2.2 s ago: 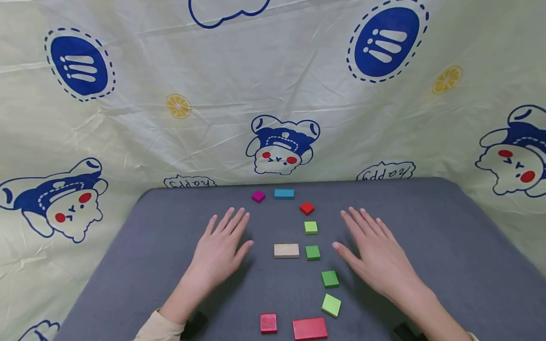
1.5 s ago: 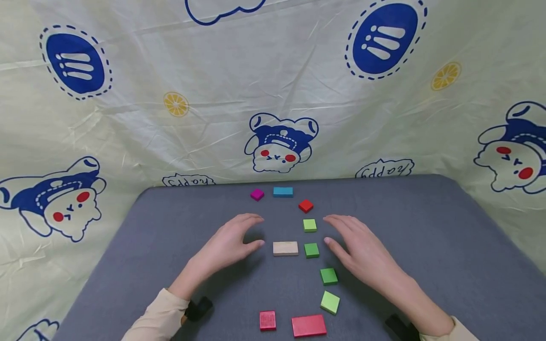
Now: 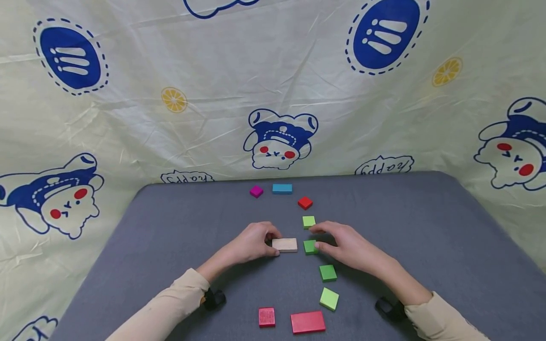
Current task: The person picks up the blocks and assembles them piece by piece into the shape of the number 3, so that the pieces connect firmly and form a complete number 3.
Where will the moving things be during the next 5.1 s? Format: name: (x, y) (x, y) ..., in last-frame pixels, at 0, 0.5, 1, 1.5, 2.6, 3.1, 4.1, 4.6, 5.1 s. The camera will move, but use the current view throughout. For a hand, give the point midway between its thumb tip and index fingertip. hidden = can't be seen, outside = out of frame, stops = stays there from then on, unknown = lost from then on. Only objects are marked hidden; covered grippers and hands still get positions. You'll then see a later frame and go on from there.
natural wood rectangular block: (284, 244) (275, 244) stops
green square block: (311, 246) (311, 246) (311, 246) (310, 247) (300, 243) (293, 244) stops
left hand: (290, 245) (282, 245) (277, 246) stops
right hand: (321, 237) (322, 238) (322, 240) (322, 245) (312, 243) (305, 244) (301, 246) (301, 246) (305, 241)

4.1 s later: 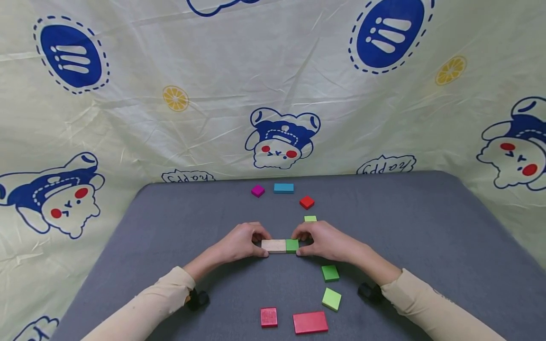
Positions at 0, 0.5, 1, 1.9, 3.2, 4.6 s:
light green square block: (310, 219) (310, 219) (310, 219) (310, 222) (305, 225) (293, 233)
right hand: (303, 246) (303, 246) (307, 241) (323, 219) (318, 225) (304, 233)

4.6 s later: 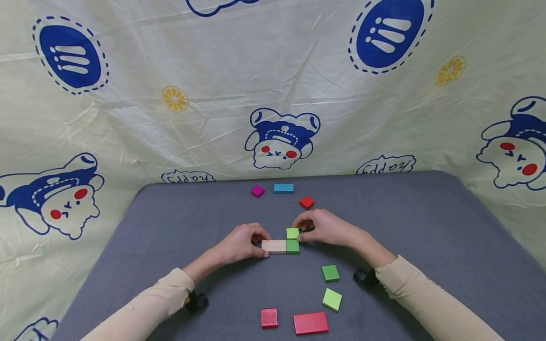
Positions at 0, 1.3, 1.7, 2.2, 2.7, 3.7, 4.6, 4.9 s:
green square block: (330, 273) (330, 273) (330, 273) (330, 273) (330, 273) (330, 272) (328, 270) (319, 267)
right hand: (304, 233) (304, 232) (307, 230) (318, 236) (325, 250) (340, 271) (339, 270) (331, 267)

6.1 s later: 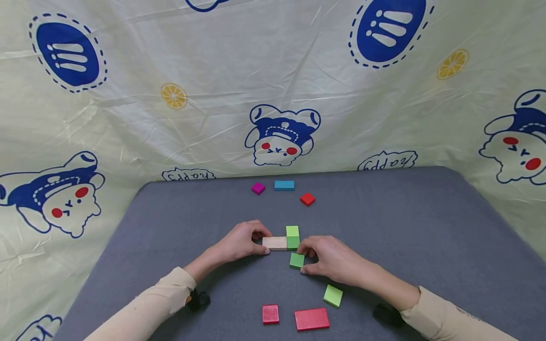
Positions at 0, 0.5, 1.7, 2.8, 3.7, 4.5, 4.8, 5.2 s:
light green square block: (334, 296) (334, 296) (334, 296) (334, 296) (333, 295) (324, 288) (316, 283) (306, 280)
right hand: (309, 262) (307, 260) (309, 258) (336, 278) (345, 298) (337, 290) (330, 285) (319, 282)

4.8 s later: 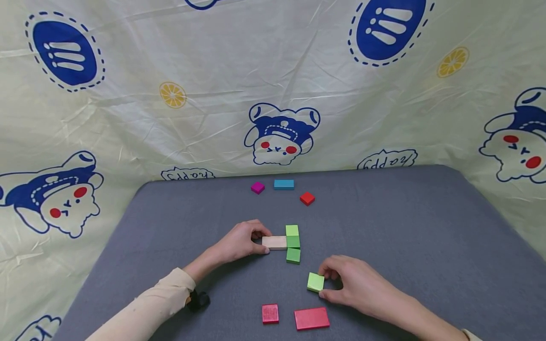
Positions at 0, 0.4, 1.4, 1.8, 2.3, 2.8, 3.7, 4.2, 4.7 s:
light green square block: (316, 282) (305, 280) (294, 275) (292, 273) stops
right hand: (330, 285) (319, 282) (306, 278) (305, 276) (304, 275) (303, 274) (304, 274) (310, 274) (316, 283)

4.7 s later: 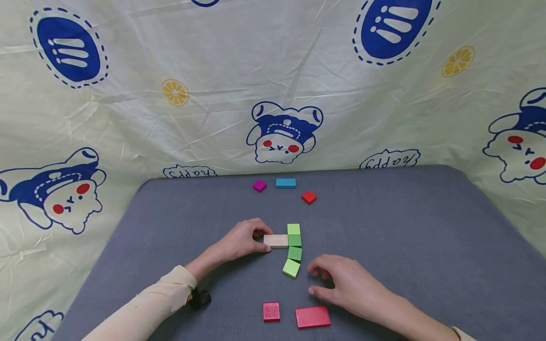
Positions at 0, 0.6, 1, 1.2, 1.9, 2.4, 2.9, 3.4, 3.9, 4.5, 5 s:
red square block: (271, 312) (271, 312) (271, 312) (271, 312) (271, 312) (271, 312) (271, 312) (271, 311) (271, 311) (260, 294) (255, 279)
left hand: (282, 241) (282, 241) (282, 241) (282, 241) (274, 240) (274, 272) (284, 311) (285, 312) (285, 311) (274, 294) (267, 278)
right hand: (318, 282) (326, 310) (329, 315) stops

